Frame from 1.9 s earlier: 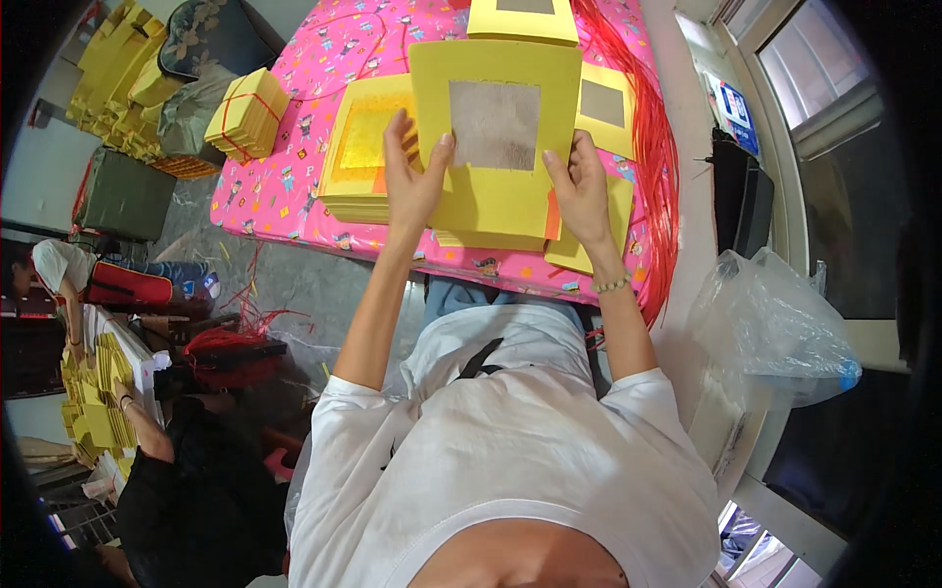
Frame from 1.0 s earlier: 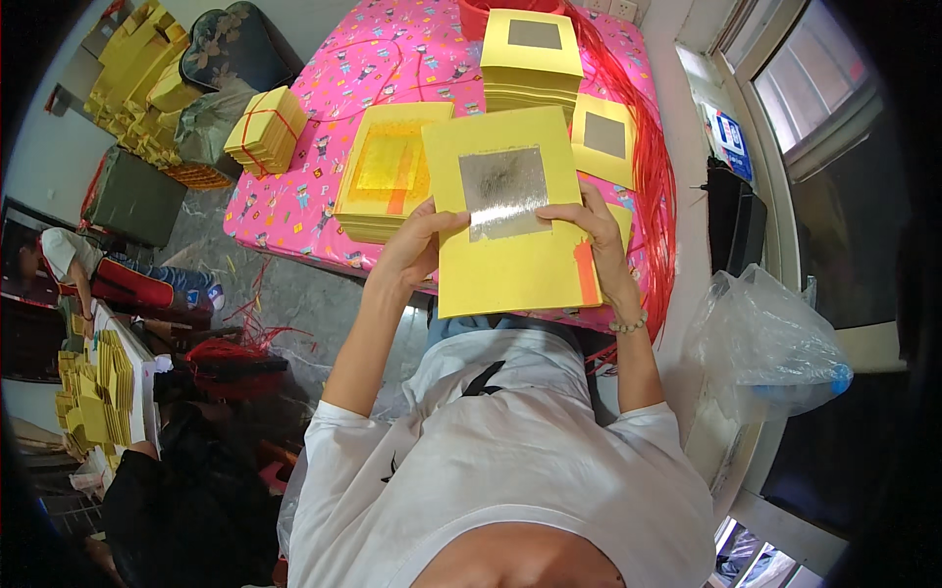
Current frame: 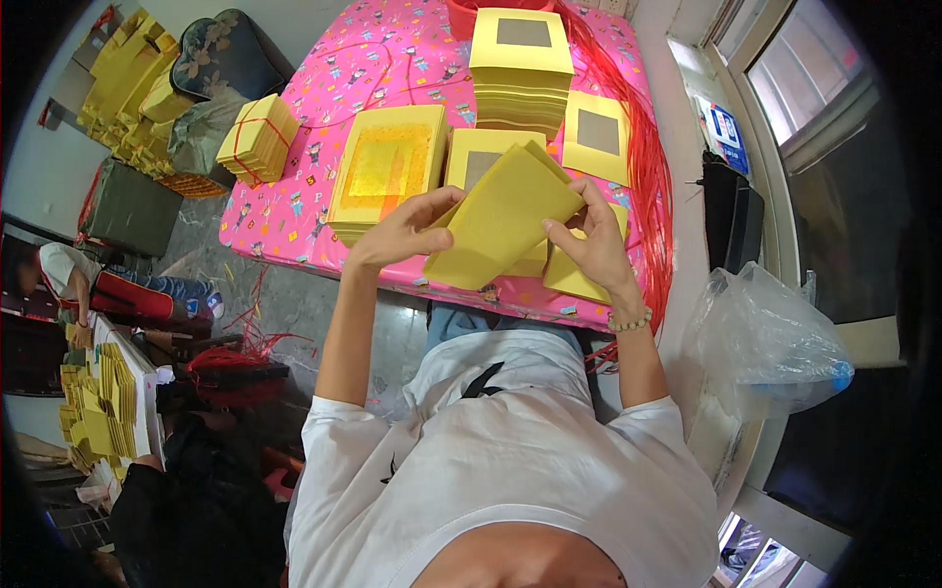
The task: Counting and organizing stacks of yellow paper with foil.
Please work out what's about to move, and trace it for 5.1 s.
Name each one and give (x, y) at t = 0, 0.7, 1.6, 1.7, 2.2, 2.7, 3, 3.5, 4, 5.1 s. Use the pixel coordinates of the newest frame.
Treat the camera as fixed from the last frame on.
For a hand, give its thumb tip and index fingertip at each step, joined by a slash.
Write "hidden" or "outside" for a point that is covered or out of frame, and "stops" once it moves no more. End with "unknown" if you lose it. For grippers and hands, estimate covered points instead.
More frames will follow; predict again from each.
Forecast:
batch of yellow silver-foil paper: (503, 215) (510, 192) (523, 197) (522, 198) (519, 210) (524, 214) (529, 220) (532, 229) (520, 238) (517, 214)
left hand: (457, 238)/(469, 203) (500, 198)/(496, 170) (477, 138)/(494, 131) (478, 134)/(495, 127) (497, 122)/(517, 118) (500, 154)/(503, 142) (510, 200)/(510, 174) (508, 210)/(510, 187) (500, 214)/(502, 192) (498, 193)/(500, 183)
right hand: (546, 226)/(557, 203) (525, 210)/(536, 168) (547, 193)/(542, 167) (547, 193)/(540, 168) (547, 201)/(537, 177) (545, 211)/(543, 177) (545, 218)/(548, 182) (560, 197)/(553, 179) (560, 214)/(550, 218) (551, 273)/(546, 275)

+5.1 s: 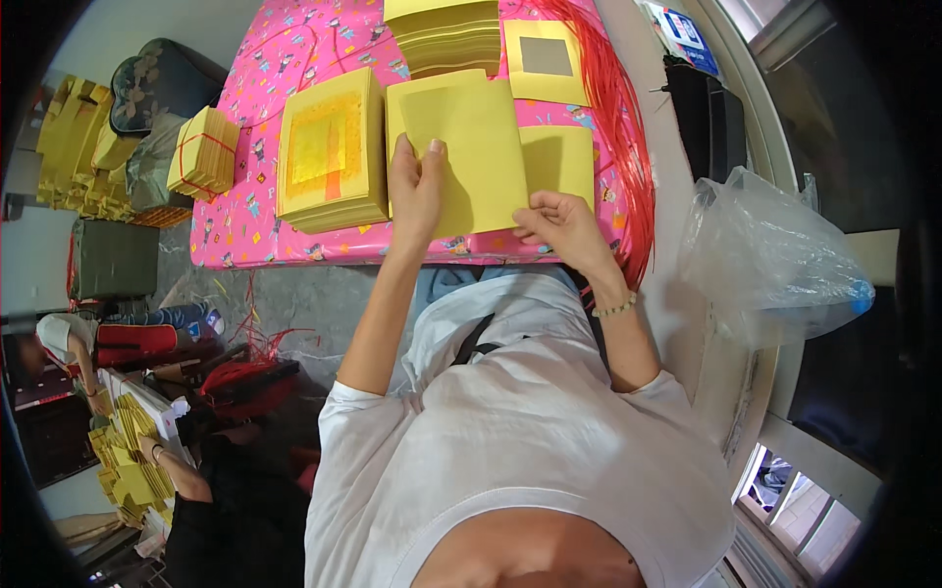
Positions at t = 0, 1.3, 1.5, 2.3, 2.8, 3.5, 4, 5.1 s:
batch of yellow silver-foil paper: (464, 159) (559, 178) (558, 181) (559, 177) (557, 169) stops
left hand: (439, 141)/(440, 131) (537, 159)/(529, 117) (537, 164)/(529, 122) (570, 236)/(582, 165) (562, 235)/(575, 180) (551, 231)/(552, 176) (476, 208)/(472, 190) (481, 207)/(473, 188)
right hand: (517, 213)/(514, 216) (582, 161)/(592, 157) (582, 161)/(594, 153) (583, 162)/(596, 159) (581, 158)/(591, 160) (569, 147)/(577, 126) (510, 197)/(512, 185) (503, 179)/(509, 178)

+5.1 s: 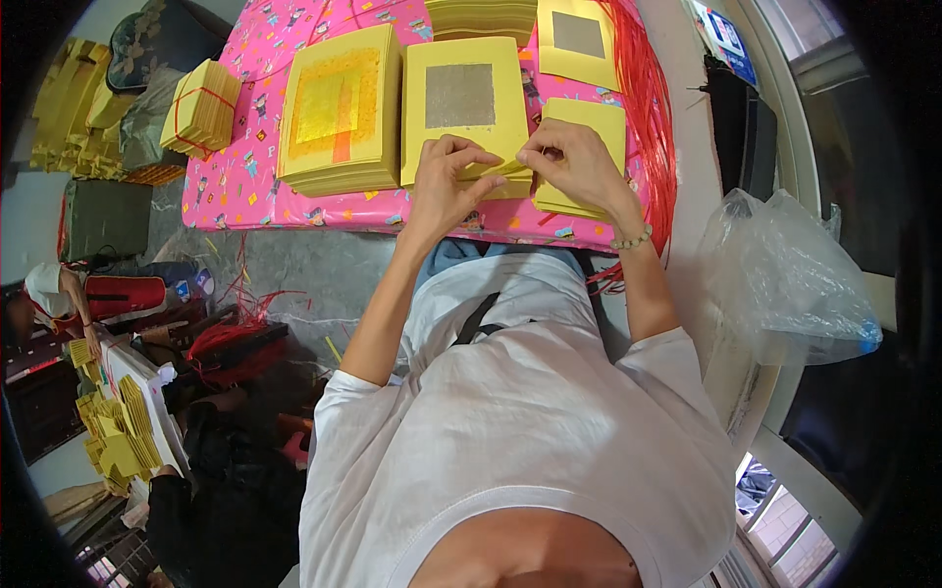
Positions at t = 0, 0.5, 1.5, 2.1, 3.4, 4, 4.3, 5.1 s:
batch of yellow silver-foil paper: (464, 109) (463, 106) (472, 93) (473, 95) (461, 90) (470, 97) (472, 88) (445, 91)
left hand: (500, 183)/(493, 162) (486, 161)/(483, 154) (487, 142)/(488, 138) (482, 143)/(487, 137) (481, 146)/(483, 148) (481, 141)/(483, 146) (482, 143)/(484, 147) (489, 138)/(488, 142)
right hand: (527, 157)/(532, 155) (525, 125)/(523, 112) (488, 170)/(501, 123) (490, 170)/(503, 123) (488, 141)/(504, 103) (510, 105)/(521, 67) (488, 130)/(500, 92) (499, 132)/(493, 98)

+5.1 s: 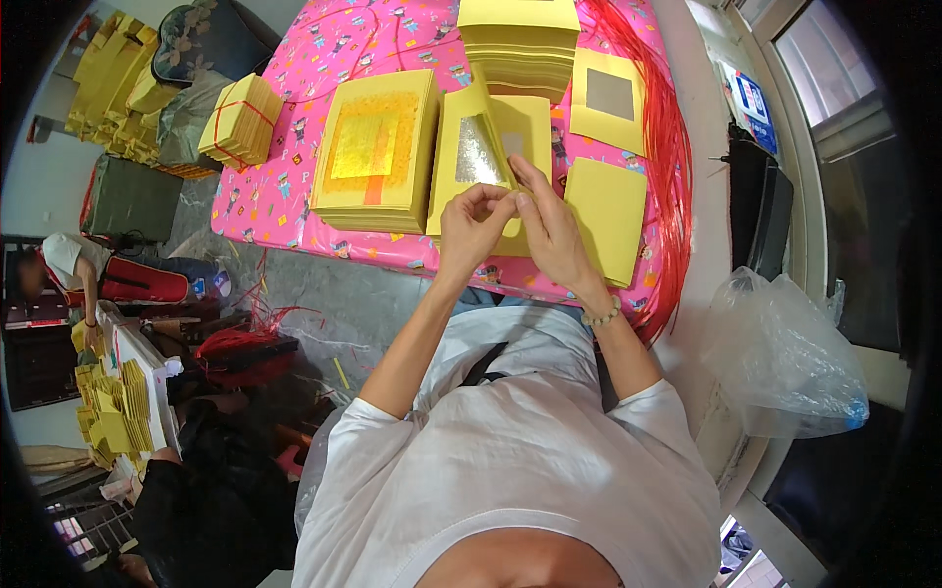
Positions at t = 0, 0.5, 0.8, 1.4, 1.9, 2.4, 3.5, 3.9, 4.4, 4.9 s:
batch of yellow silver-foil paper: (477, 144) (483, 150) (486, 154) (492, 155) (489, 139) (494, 163) (506, 198) (512, 212) (529, 181) (519, 171)
left hand: (514, 197)/(512, 200) (509, 195)/(508, 202) (509, 196)/(509, 204) (512, 194)/(510, 190) (453, 143)/(436, 114) (453, 171)/(443, 142) (463, 230)/(474, 204) (493, 234)/(490, 176) (508, 199)/(498, 159) (506, 184)/(493, 146)
right hand: (523, 195)/(521, 159) (528, 194)/(521, 159) (545, 180)/(549, 148) (521, 141)/(529, 131) (549, 146)/(547, 115) (549, 165)/(550, 123) (559, 220)/(552, 188) (553, 219)/(565, 188) (552, 190)/(563, 152) (537, 188)/(544, 153)

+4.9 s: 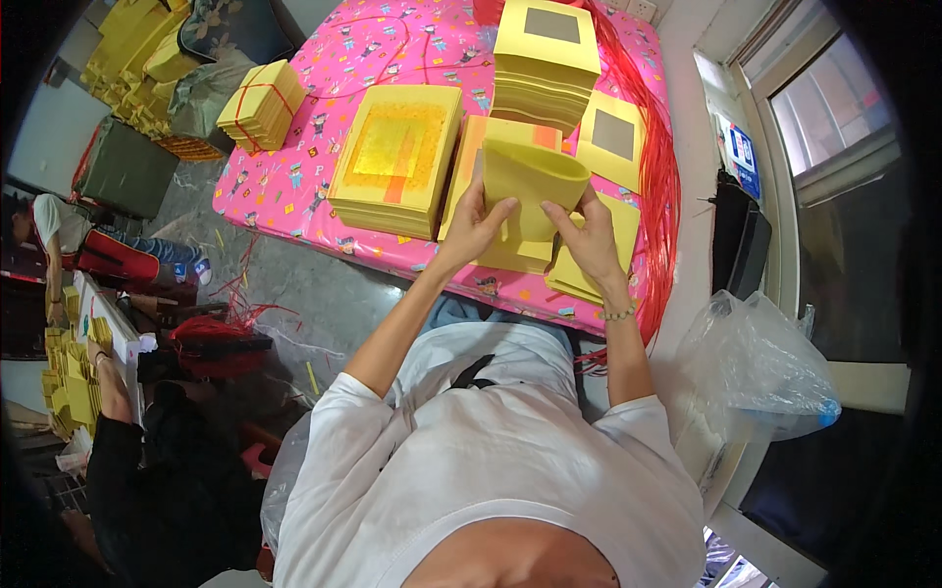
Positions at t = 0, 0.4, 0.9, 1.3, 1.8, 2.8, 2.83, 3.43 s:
batch of yellow silver-foil paper: (530, 191) (539, 188) (544, 195) (555, 210) (539, 229) (522, 236) (521, 234) (594, 224)
left hand: (518, 201)/(509, 165) (519, 160)/(525, 163) (545, 185)/(534, 166) (538, 203)/(532, 171) (525, 223)/(522, 192) (513, 229)/(509, 198) (514, 229)/(510, 198) (587, 214)/(571, 181)
right hand: (546, 208)/(555, 177) (568, 186)/(561, 174) (569, 193)/(563, 180) (576, 205)/(577, 178) (597, 195)/(584, 182) (553, 263)/(544, 259) (550, 266)/(542, 264) (613, 268)/(614, 271)

